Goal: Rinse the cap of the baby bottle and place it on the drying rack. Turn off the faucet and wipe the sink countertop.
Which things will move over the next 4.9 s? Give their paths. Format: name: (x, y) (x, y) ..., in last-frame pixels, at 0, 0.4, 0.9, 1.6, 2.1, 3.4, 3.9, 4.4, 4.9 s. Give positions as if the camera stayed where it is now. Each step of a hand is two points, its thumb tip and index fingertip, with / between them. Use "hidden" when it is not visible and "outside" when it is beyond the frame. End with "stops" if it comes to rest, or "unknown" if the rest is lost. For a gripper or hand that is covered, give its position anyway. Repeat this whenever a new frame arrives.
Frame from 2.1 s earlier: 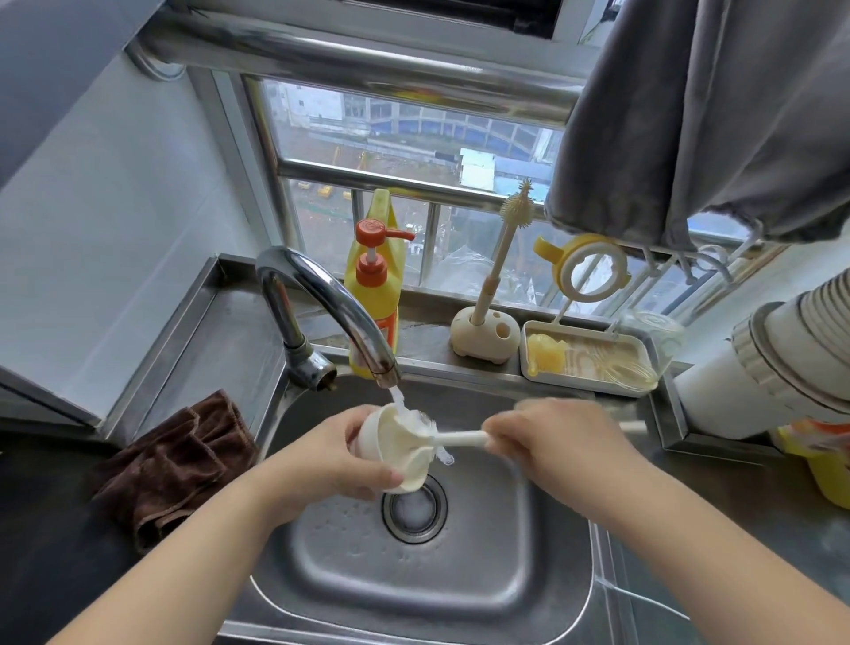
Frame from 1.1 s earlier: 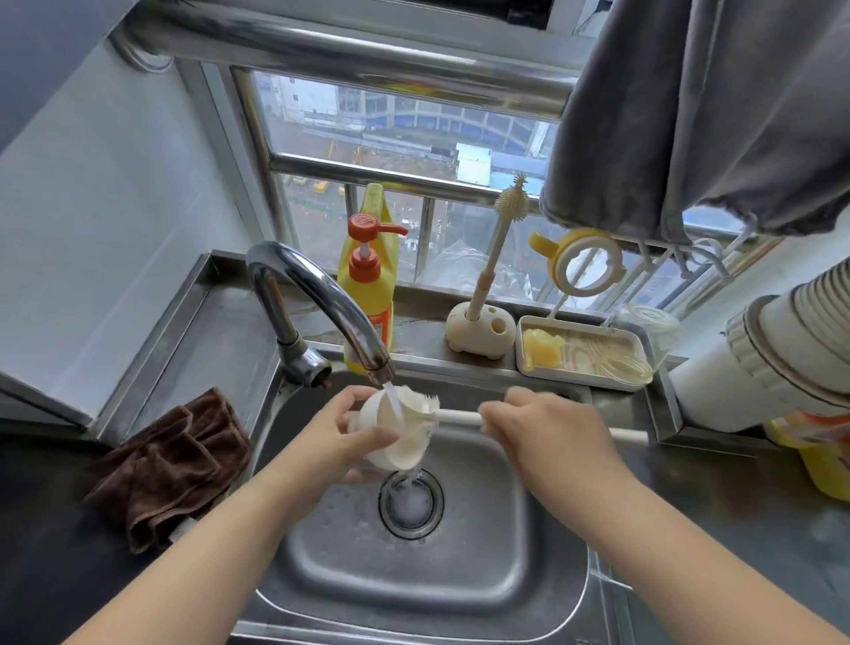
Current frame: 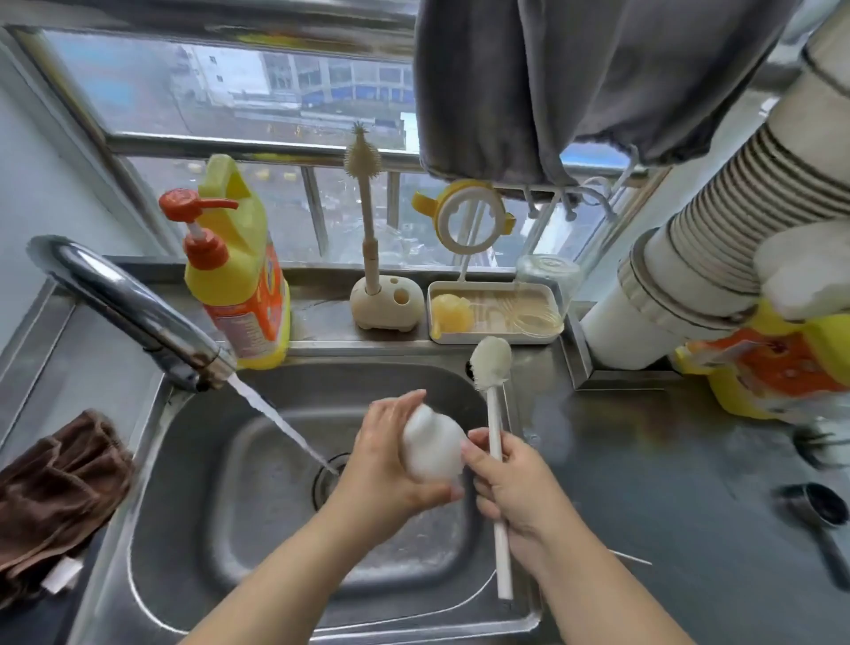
white baby bottle cap: (432, 444) (470, 372) (502, 286) (501, 297) (505, 290) (492, 301) stops
white round-headed bottle brush: (495, 439) (542, 384) (584, 379) (574, 386) (566, 387) (571, 387) (536, 363) (409, 352) (382, 396)
left hand: (466, 493)/(433, 394) (505, 407)/(468, 348) (519, 305)/(489, 253) (500, 314)/(497, 271) (518, 298)/(497, 266) (501, 301)/(474, 279) (463, 338)/(449, 316) (259, 439)/(259, 420) (209, 359)/(213, 341)
right hand: (460, 445)/(462, 444) (533, 389)/(527, 403) (590, 388)/(578, 389) (575, 402)/(566, 403) (568, 402)/(560, 405) (573, 402)/(563, 403) (547, 384)/(529, 384) (414, 374)/(400, 381) (384, 420)/(365, 423)

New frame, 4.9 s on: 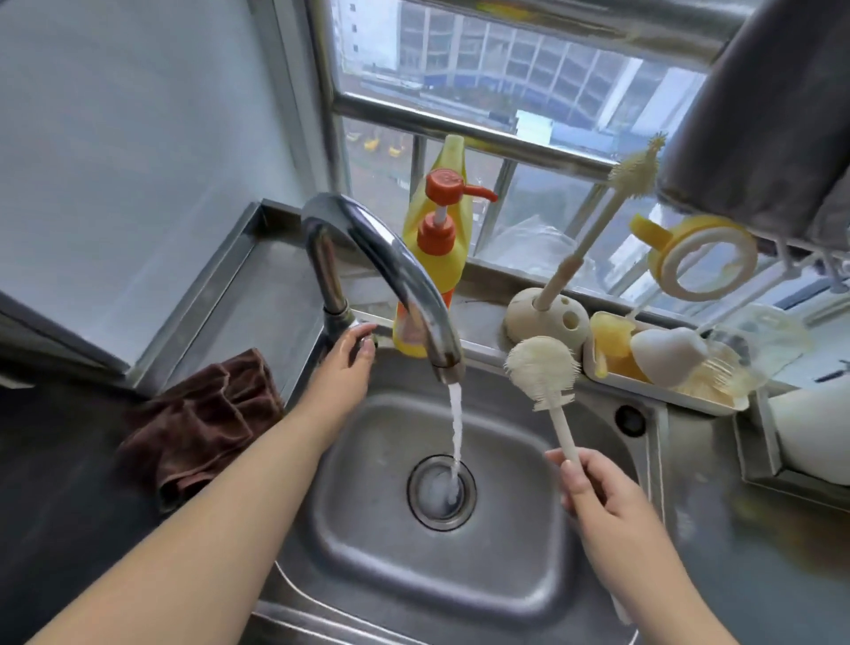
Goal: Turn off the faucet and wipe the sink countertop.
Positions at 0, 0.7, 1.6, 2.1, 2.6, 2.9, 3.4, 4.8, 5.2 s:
white round-headed bottle brush: (563, 436) (539, 460) (547, 472) (554, 477) (592, 461) (616, 411) (656, 260) (635, 250) (635, 250)
clear baby bottle: (757, 348) (757, 348) (757, 348) (757, 348) (757, 348) (757, 348) (757, 348) (780, 352) (762, 352)
left hand: (374, 336)/(387, 321) (384, 358)/(378, 323) (361, 332)/(365, 308) (363, 335)/(366, 316) (380, 381)/(367, 340) (466, 461)/(477, 447) (548, 420)/(561, 411) (672, 413)/(676, 375) (695, 372)/(706, 322)
right hand: (559, 462)/(540, 460) (536, 494)/(519, 480) (542, 505)/(519, 508) (547, 515)/(527, 512) (580, 484)/(567, 480) (588, 433)/(587, 430) (646, 269)/(635, 269) (764, 346)/(813, 311) (739, 351)/(786, 348)

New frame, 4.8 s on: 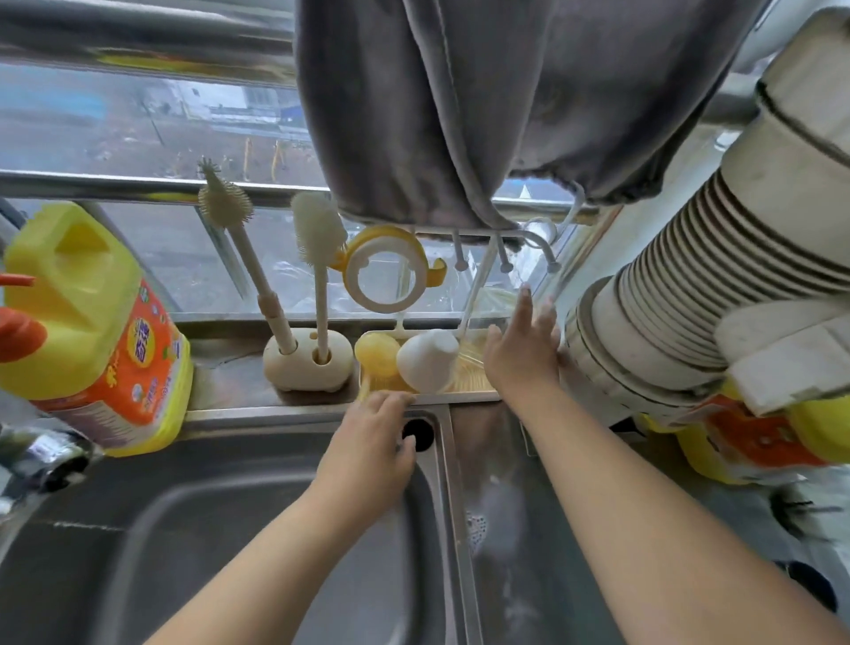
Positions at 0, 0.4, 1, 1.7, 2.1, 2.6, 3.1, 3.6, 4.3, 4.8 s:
clear baby bottle: (515, 326) (492, 333) (478, 337) (482, 343) stops
thin white straw brush: (507, 640) (507, 640) (507, 640) (507, 640) (507, 640) (491, 624) (371, 321) (324, 336) hidden hidden
yellow detergent jug with red pump: (96, 339) (96, 339) (96, 339) (96, 339) (96, 339) (96, 339) (96, 339) (96, 339) (95, 335) (133, 339)
left hand: (413, 425)/(416, 382) (445, 370)/(444, 318) (432, 356)/(428, 308) (392, 424)/(392, 415) (359, 564)/(363, 524) (410, 593)/(418, 563) (288, 499)/(300, 472) (228, 483)/(236, 459) (118, 596)/(143, 549) outside/(157, 595)
right hand: (497, 326)/(526, 282) (470, 339)/(505, 325) (454, 355)/(492, 310) (455, 424)/(454, 418) (434, 572)/(427, 543) outside (351, 332)/(334, 341) (321, 313)/(308, 325) (51, 228)/outside (46, 279)/(40, 253)

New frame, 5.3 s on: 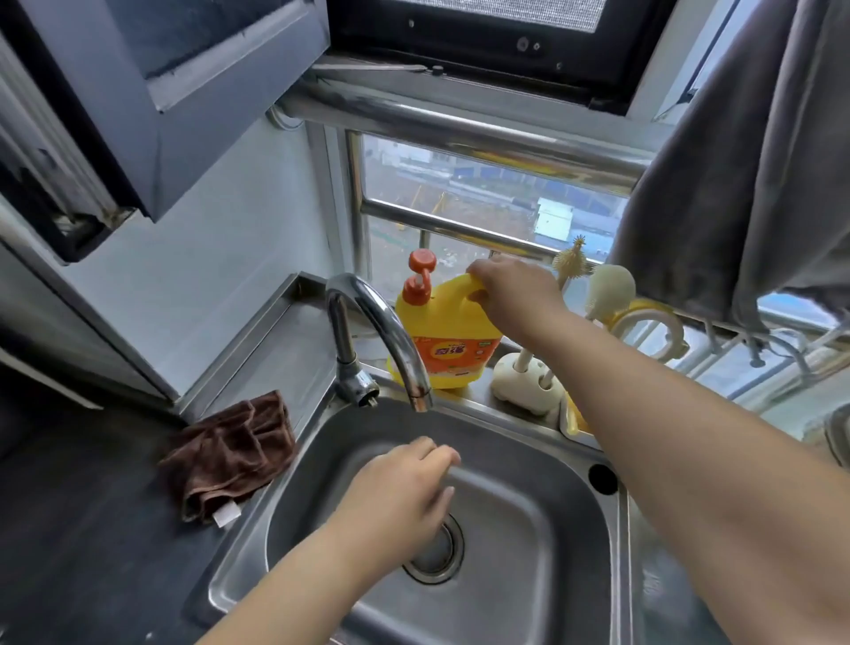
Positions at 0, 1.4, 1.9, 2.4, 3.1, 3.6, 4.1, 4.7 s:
brown cloth: (230, 453) (230, 453) (259, 439) (325, 487) (454, 578) (538, 600) (628, 598) (642, 535)
left hand: (458, 476)/(465, 446) (425, 476)/(434, 448) (230, 487)/(223, 450) (276, 446)/(292, 448) (446, 616)/(449, 608) outside (645, 640)/(629, 626) (660, 584)/(651, 573)
right hand: (473, 284)/(471, 273) (495, 379)/(498, 380) (306, 480)/(302, 454) (279, 442)/(286, 433) (445, 517)/(423, 549) (581, 557)/(533, 576) (692, 569)/(659, 578) (656, 551)/(646, 511)

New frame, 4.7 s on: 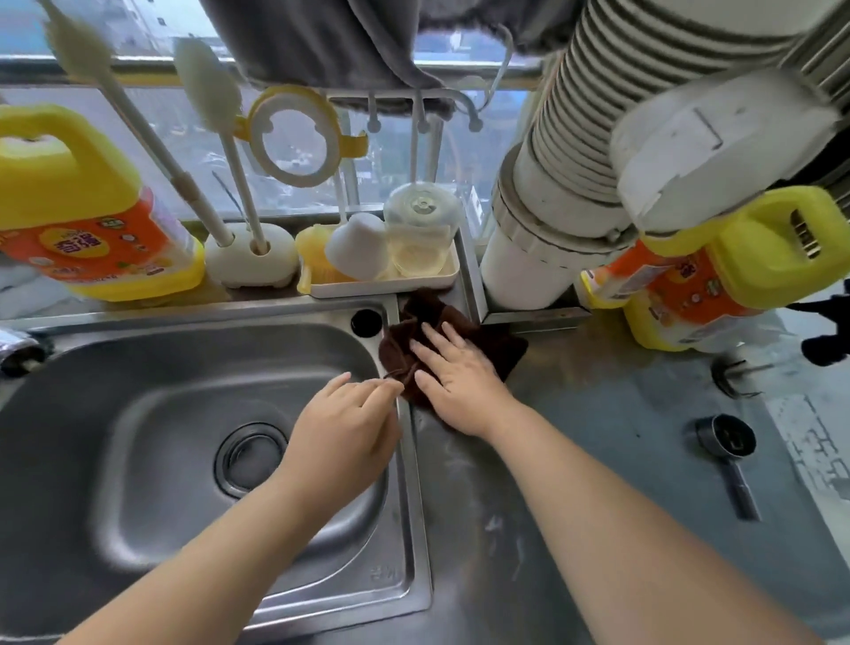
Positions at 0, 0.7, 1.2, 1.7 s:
brown cloth: (449, 352) outside outside outside
left hand: (388, 404)/(394, 395) (353, 609)/(362, 574) outside outside
right hand: (415, 369)/(408, 335) (465, 597)/(446, 544) outside/(159, 636) outside

